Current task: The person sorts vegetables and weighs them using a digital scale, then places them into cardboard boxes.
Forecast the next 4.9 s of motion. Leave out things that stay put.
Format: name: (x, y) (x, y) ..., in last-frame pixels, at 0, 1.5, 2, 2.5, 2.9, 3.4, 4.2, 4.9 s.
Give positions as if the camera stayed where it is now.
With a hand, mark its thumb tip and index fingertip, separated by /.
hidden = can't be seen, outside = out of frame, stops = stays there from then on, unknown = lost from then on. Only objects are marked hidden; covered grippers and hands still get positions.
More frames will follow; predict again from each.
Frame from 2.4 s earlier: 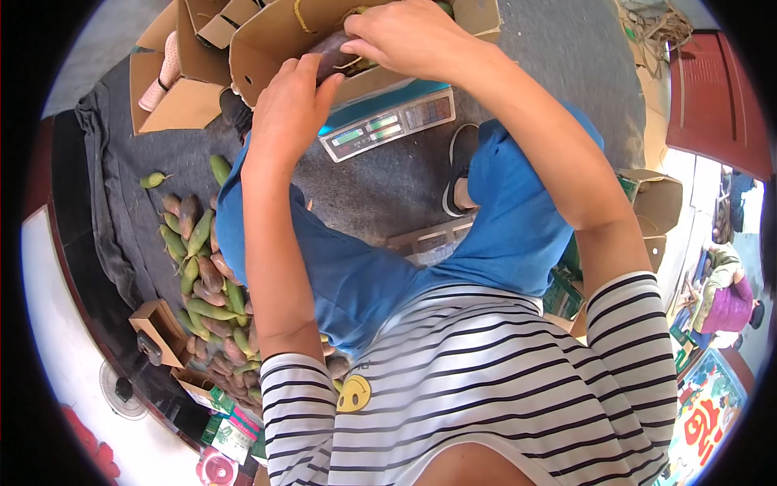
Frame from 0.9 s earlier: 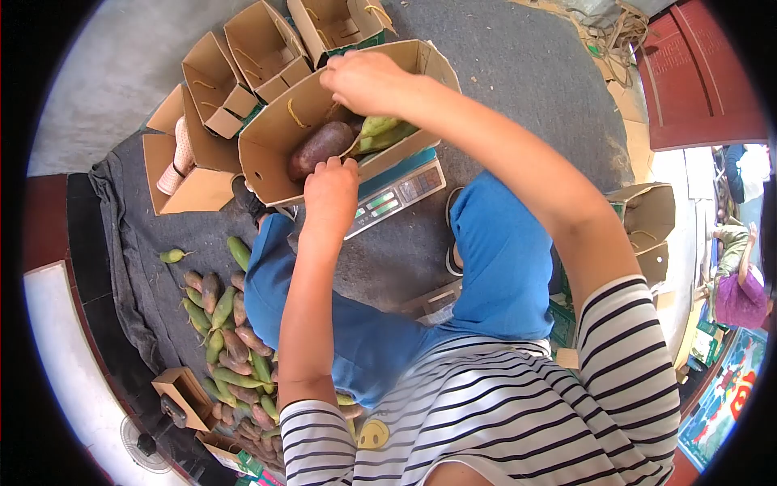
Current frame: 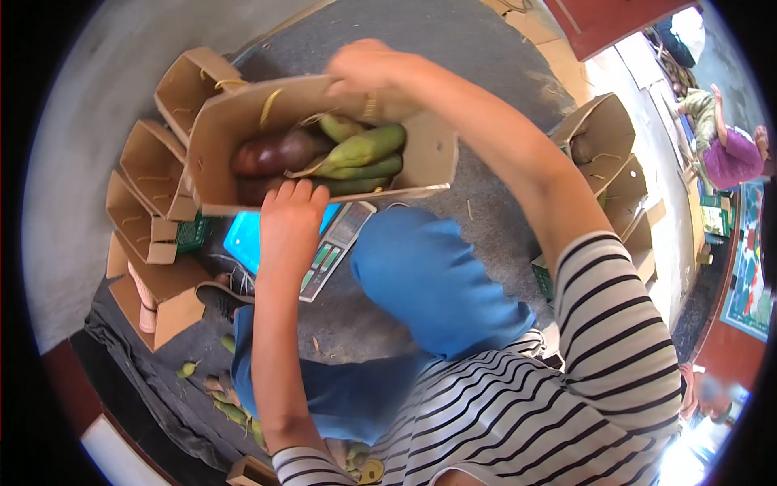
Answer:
cardboard box with green print and yellow handles: (322, 143) (537, 117) stops
cardboard box with green print and yellow handles: (198, 87) (202, 122) (287, 94) (357, 129) (363, 108) (225, 254) (235, 247) (240, 248)
left hand: (317, 207)/(316, 206) (311, 301)/(306, 292) (320, 304)/(315, 292) (320, 297)/(316, 286) (316, 294)/(311, 281) (319, 295)/(310, 279) (250, 431)/(239, 429) (343, 392)/(333, 403)
right hand: (330, 95)/(337, 83) (229, 147)/(233, 140) (377, 82)/(379, 80) (383, 134)/(389, 97) (371, 116)/(372, 105) (255, 276)/(245, 264) (260, 265)/(252, 252) (257, 270)/(249, 260)

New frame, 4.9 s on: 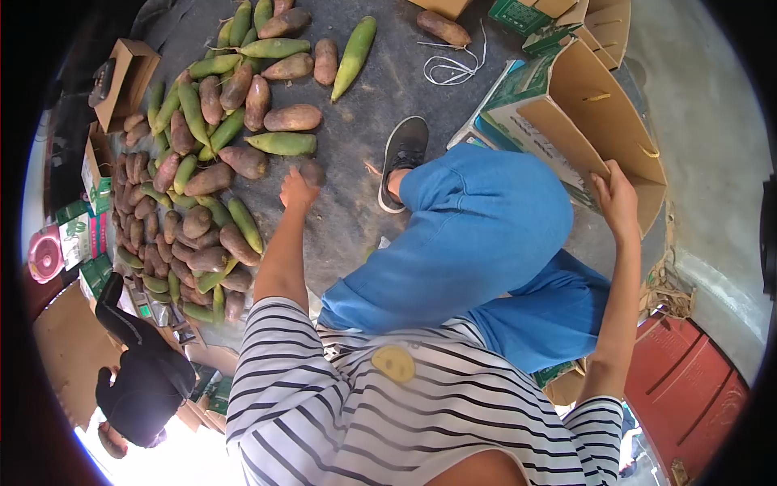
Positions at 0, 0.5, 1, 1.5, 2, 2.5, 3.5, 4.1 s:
cardboard box with green print and yellow handles: (577, 128) (594, 129) (623, 161) (586, 132) (572, 122) (569, 123) (620, 157) (586, 124)
purple radish: (308, 177) (337, 178) (666, 123) hidden hidden hidden hidden hidden
green radish: (283, 143) (283, 143) (283, 143) (283, 143) (278, 141) (271, 149) (616, 93) (563, 117)
left hand: (320, 187)/(295, 173) (351, 185)/(325, 172) (641, 144)/(664, 89) (469, 92)/(464, 68) (304, 156)/(305, 140) (308, 164)/(309, 155) (651, 128)/(637, 64) (339, 147)/(327, 129)

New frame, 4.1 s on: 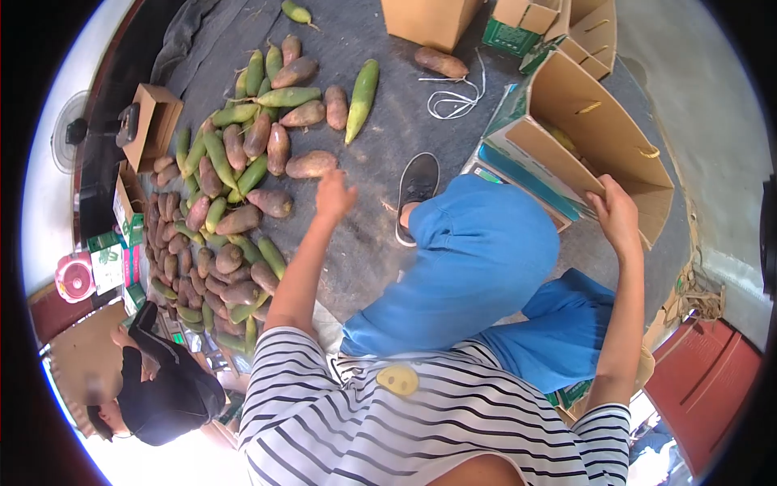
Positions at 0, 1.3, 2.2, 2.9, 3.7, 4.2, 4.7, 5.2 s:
cardboard box with green print and yellow handles: (577, 140) (555, 136) (556, 136) (568, 133) (602, 152) (582, 138) (570, 132) (572, 131)
pointed purple radish: (271, 202) (269, 199) (363, 219) stops
brownish purple radish: (311, 164) (311, 164) (317, 164) (331, 219) (609, 135) (555, 139) stops
long green radish: (362, 100) (362, 100) (362, 100) (362, 100) (362, 100) (362, 100) (363, 97) (379, 148)
left hand: (354, 189)/(342, 172) (282, 191)/(273, 216) (313, 168)/(306, 147) (343, 231)/(319, 214) (612, 163)/(617, 104) (374, 143)/(362, 135) (370, 147)/(362, 136) (374, 192)/(359, 178)

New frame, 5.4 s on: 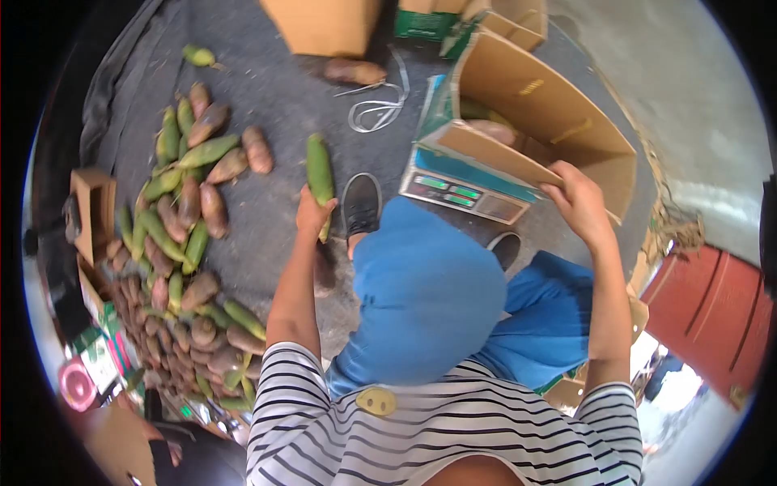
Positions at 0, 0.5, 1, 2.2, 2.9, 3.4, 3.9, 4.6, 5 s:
cardboard box with green print and yellow handles: (528, 124) (550, 136) (550, 142) (541, 137) (553, 141) (505, 141) (500, 141) stops
pointed purple radish: (323, 267) (323, 267) hidden (311, 249) (544, 150) stops
long green radish: (321, 180) (337, 171) (564, 161) (527, 128) stops
green radish: (245, 318) (245, 318) (245, 318) (245, 318) (245, 318) (245, 318) (245, 318) (245, 318) (262, 298)
long brownish purple radish: (245, 339) (245, 339) (245, 339) (245, 339) (245, 339) (245, 339) (246, 339) (251, 340) (316, 264)
left hand: (333, 201)/(304, 188) (352, 206)/(331, 180) (560, 143)/(581, 106) (313, 251)/(320, 248) (504, 138)/(498, 80) (266, 321)/(247, 326) (247, 335)/(223, 336) (255, 333)/(232, 329) (317, 287)/(297, 258)

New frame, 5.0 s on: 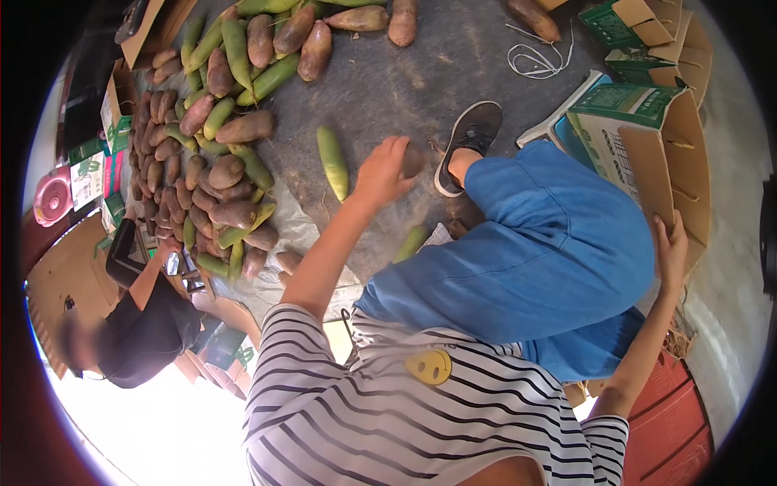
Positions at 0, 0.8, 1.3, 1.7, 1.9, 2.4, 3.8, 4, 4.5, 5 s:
cardboard box with green print and yellow handles: (643, 160) (644, 155) (648, 156) (649, 155) (647, 157) (648, 156) (678, 179) (680, 190) (671, 184) (661, 171)
green radish: (333, 163) (410, 159) stops
long brownish purple radish: (407, 159) outside stops
dark purple radish: (295, 28) (296, 30) (325, 70) (398, 125) stops
purple radish: (314, 51) (314, 51) (314, 51) (331, 44) (334, 55) (374, 52) (422, 88) (498, 49) (652, 161) (652, 161)
left hand: (409, 181)/(408, 140) (304, 52)/(275, 35) (338, 103)/(325, 96) (340, 62)/(309, 48) (334, 63)/(306, 55) (370, 43)/(343, 47) (444, 105)/(429, 79) (564, 104)/(547, 51) (657, 157)/(657, 107) (393, 148)/(374, 117)

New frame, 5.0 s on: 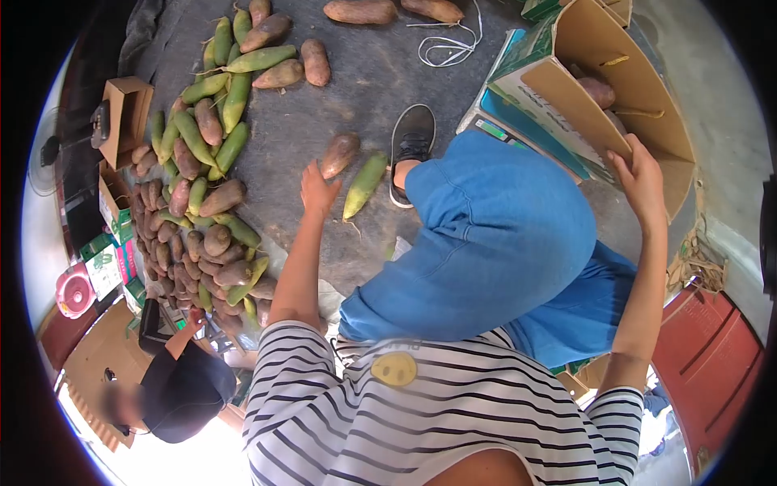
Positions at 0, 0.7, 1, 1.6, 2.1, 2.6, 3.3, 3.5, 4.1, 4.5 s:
cardboard box with green print and yellow handles: (595, 100) (629, 113) (632, 121) (624, 122) (611, 121) (623, 120) (637, 132) (640, 136) (649, 161) (628, 159)
green radish: (364, 185) (364, 185) (364, 185) (364, 185) (369, 179) (367, 167) (690, 170) (731, 250) (731, 250) (689, 228)
dark purple radish: (339, 156) (341, 140) (406, 1) (563, 63) stops
left hand: (339, 181)/(314, 160) (369, 145)/(335, 124) (585, 67)/outside (376, 167)/(361, 137) (369, 203)/(345, 181) (373, 187)/(363, 174) (674, 135)/(694, 94) (705, 220)/(729, 179) (671, 165)/(681, 135) (629, 151)/(633, 127)
right hand: (612, 152)/(621, 144) (617, 158)/(625, 151) (616, 159)/(627, 156) (613, 156)/(624, 148) (612, 151)/(622, 142) (615, 156)/(624, 148) (614, 160)/(627, 153) (614, 158)/(627, 151) (613, 164)/(627, 149) (675, 177)/(680, 180)

